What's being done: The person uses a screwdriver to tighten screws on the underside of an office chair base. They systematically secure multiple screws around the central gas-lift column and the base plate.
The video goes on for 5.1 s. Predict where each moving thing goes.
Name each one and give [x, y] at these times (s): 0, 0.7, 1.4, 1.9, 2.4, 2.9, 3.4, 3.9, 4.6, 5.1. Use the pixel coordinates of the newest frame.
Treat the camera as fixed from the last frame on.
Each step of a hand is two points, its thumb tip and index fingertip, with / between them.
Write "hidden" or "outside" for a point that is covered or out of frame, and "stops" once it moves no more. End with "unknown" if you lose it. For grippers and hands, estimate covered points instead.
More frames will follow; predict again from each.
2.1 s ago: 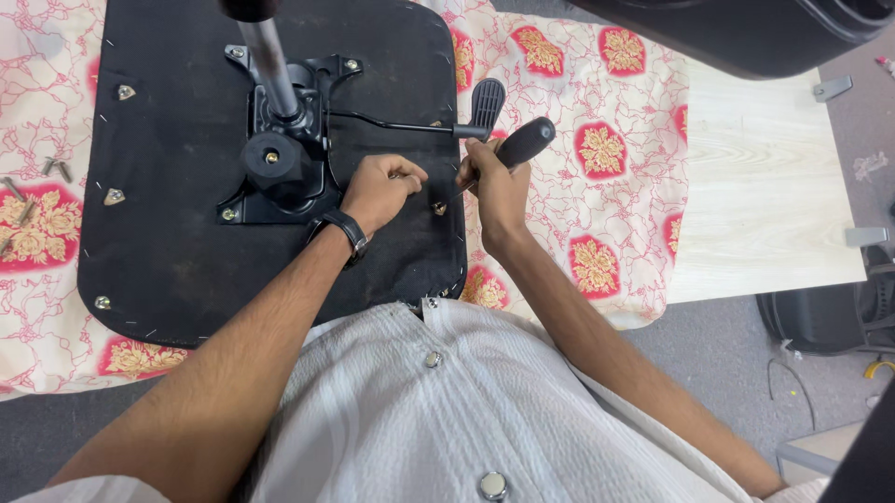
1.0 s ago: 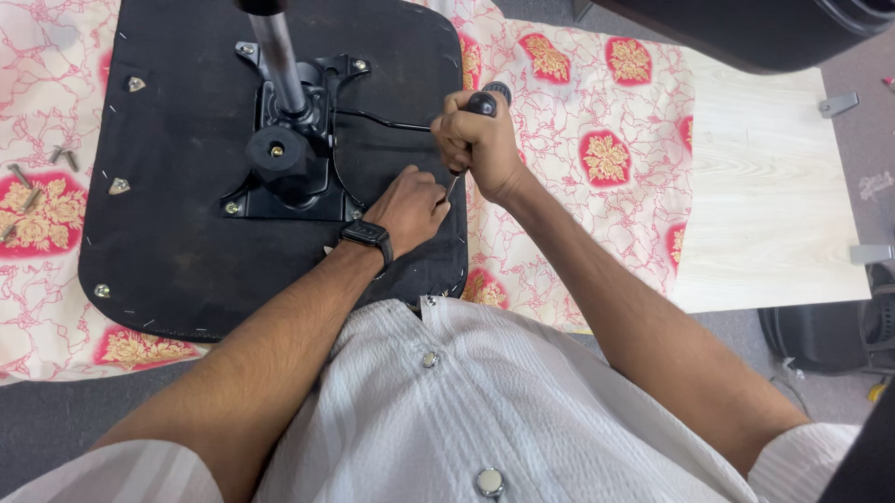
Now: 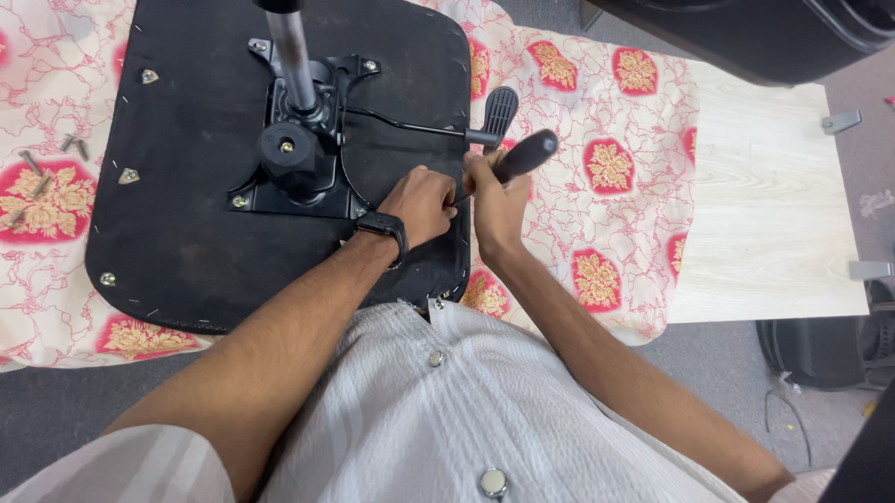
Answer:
black-handled screwdriver: [509, 166] [456, 191] [470, 210] [465, 222] [478, 204] [484, 214] [487, 225] [481, 231] stops
small silver screw: hidden hidden hidden [442, 250] [445, 296] stops
left hand: [448, 213]/[440, 209] [431, 189]/[434, 203] [448, 219]/[435, 235] [440, 264]/[435, 246] [440, 301]/[441, 287] [440, 305]/[444, 291] stops
right hand: [470, 151]/[477, 171] [428, 232]/[437, 222] [443, 236]/[440, 221] [446, 263]/[443, 246] [460, 222]/[455, 215] [462, 231]/[460, 227] [464, 244]/[462, 238] [456, 257]/[456, 248] [460, 257]/[461, 250] [459, 264]/[459, 253]

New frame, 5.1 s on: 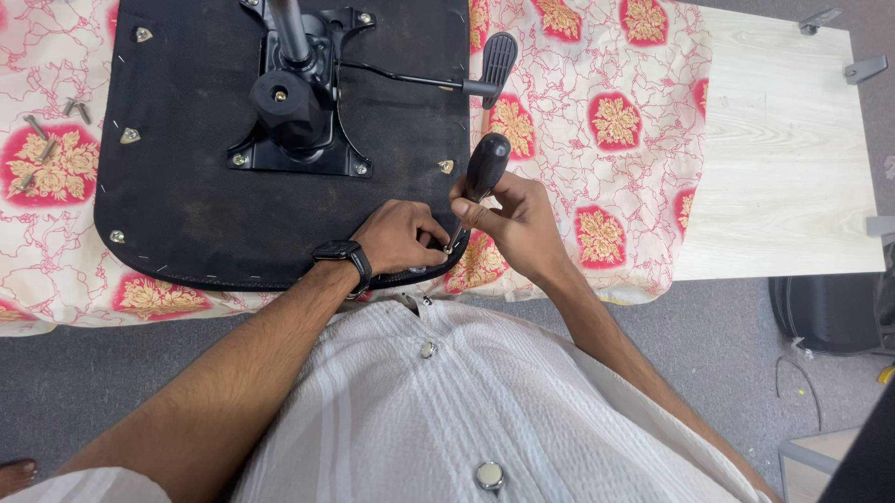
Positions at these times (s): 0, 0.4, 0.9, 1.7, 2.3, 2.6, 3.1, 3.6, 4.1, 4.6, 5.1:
black-handled screwdriver: [480, 180] [473, 184] [475, 178] [469, 186] [477, 185] [468, 184] [467, 181] [466, 181] [468, 183] [472, 193] [465, 192]
right hand: [457, 207]/[456, 197] [446, 214]/[452, 201] [447, 209]/[454, 180] [443, 220]/[453, 190] [448, 215]/[458, 196] [444, 225]/[454, 191] [441, 221]/[450, 188] [440, 219]/[453, 185] [440, 221]/[453, 187] [438, 232]/[449, 205] [436, 234]/[444, 202]

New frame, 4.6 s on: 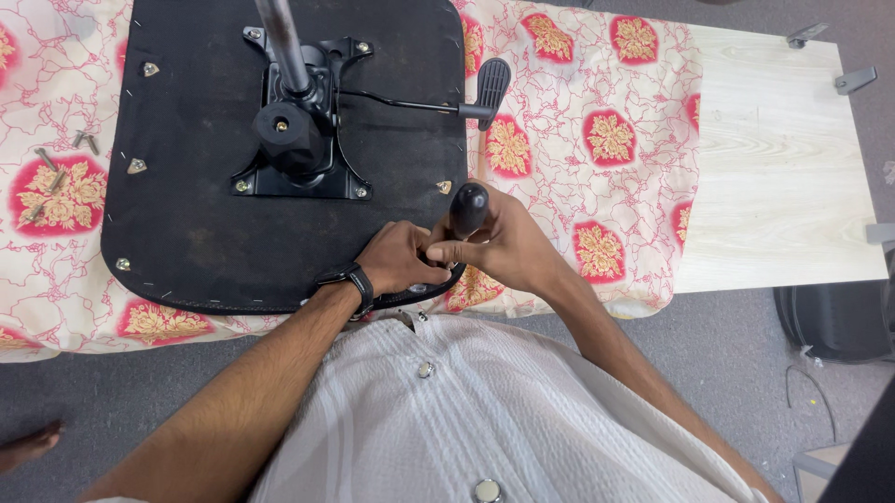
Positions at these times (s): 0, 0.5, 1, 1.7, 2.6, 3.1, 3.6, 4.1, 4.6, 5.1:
black-handled screwdriver: [467, 217] [460, 216] [458, 213] [459, 213] [448, 211] [449, 219] [454, 217] [460, 219] [458, 215] [466, 210]

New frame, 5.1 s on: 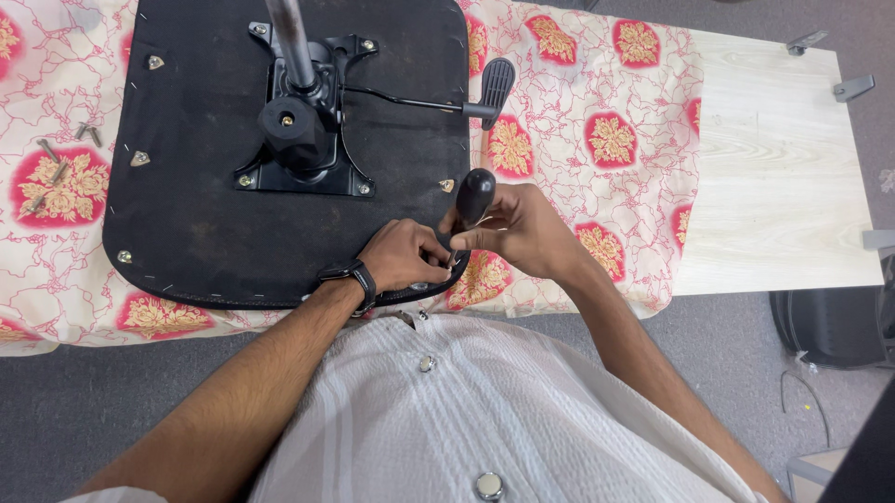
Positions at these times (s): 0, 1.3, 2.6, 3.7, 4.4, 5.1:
black-handled screwdriver: [471, 207] [447, 213] [461, 207] [459, 213] [475, 223] [475, 232]
right hand: [451, 246]/[448, 228] [441, 252]/[435, 231] [450, 247]/[439, 216] [447, 256]/[444, 232] [447, 262]/[459, 235] [442, 267]/[467, 238]

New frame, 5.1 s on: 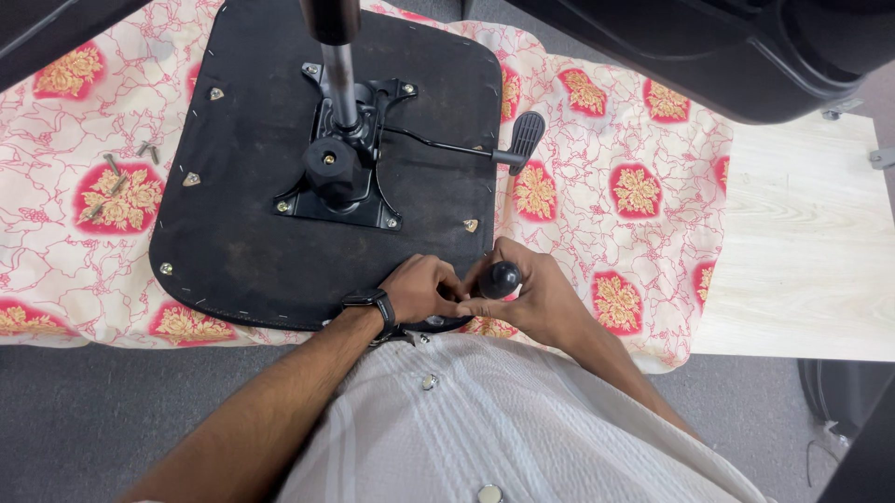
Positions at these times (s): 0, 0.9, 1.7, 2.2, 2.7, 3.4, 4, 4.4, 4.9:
black-handled screwdriver: [496, 282] [490, 267] [480, 282] [503, 264] [501, 263] [502, 267] [498, 268] [496, 261] [488, 280]
left hand: [464, 316]/[460, 298] [464, 316]/[467, 306] [467, 317]/[443, 305] [456, 315]/[467, 279] [479, 305]/[471, 294] [479, 305]/[456, 309] [483, 306]/[458, 296] [479, 307]/[468, 306] [472, 311]/[447, 303]
right hand: [462, 313]/[488, 287] [473, 304]/[467, 285] [461, 324]/[472, 297] [480, 304]/[483, 279] [484, 292]/[487, 269] [477, 306]/[487, 277] [477, 304]/[475, 282] [474, 298]/[475, 274] [467, 315]/[472, 290]

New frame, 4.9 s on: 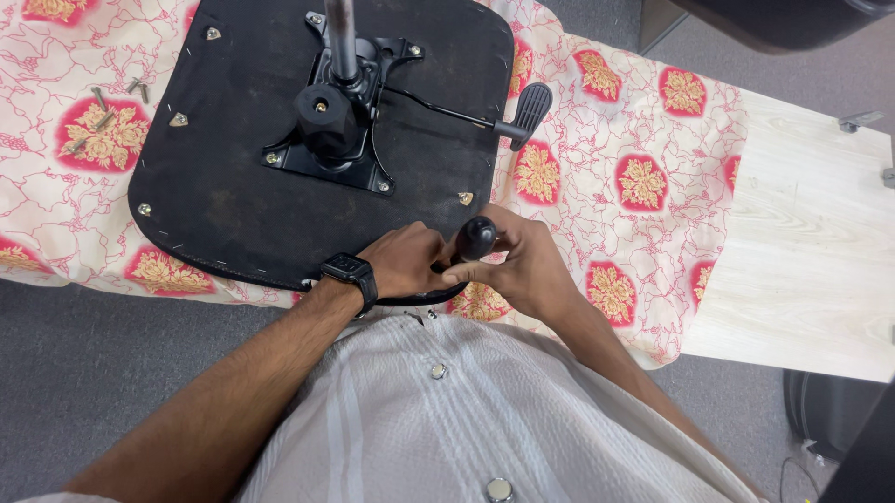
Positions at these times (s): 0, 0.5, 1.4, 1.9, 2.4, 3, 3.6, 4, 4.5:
black-handled screwdriver: [473, 242] [483, 234] [478, 234] [474, 232] [475, 223] [463, 224] [479, 224] [472, 229] [482, 225]
left hand: [456, 280]/[432, 271] [457, 278]/[430, 280] [454, 279]/[426, 282] [461, 280]/[421, 281] [462, 277]/[437, 274] [459, 277]/[438, 272] [457, 278]/[436, 277] [454, 279]/[435, 280] [448, 281]/[456, 266]
right hand: [448, 277]/[455, 252] [451, 267]/[459, 245] [450, 270]/[460, 244] [443, 269]/[460, 241] [444, 259]/[452, 239] [442, 258]/[460, 228] [445, 258]/[464, 235] [446, 263]/[462, 236] [458, 260]/[470, 231]

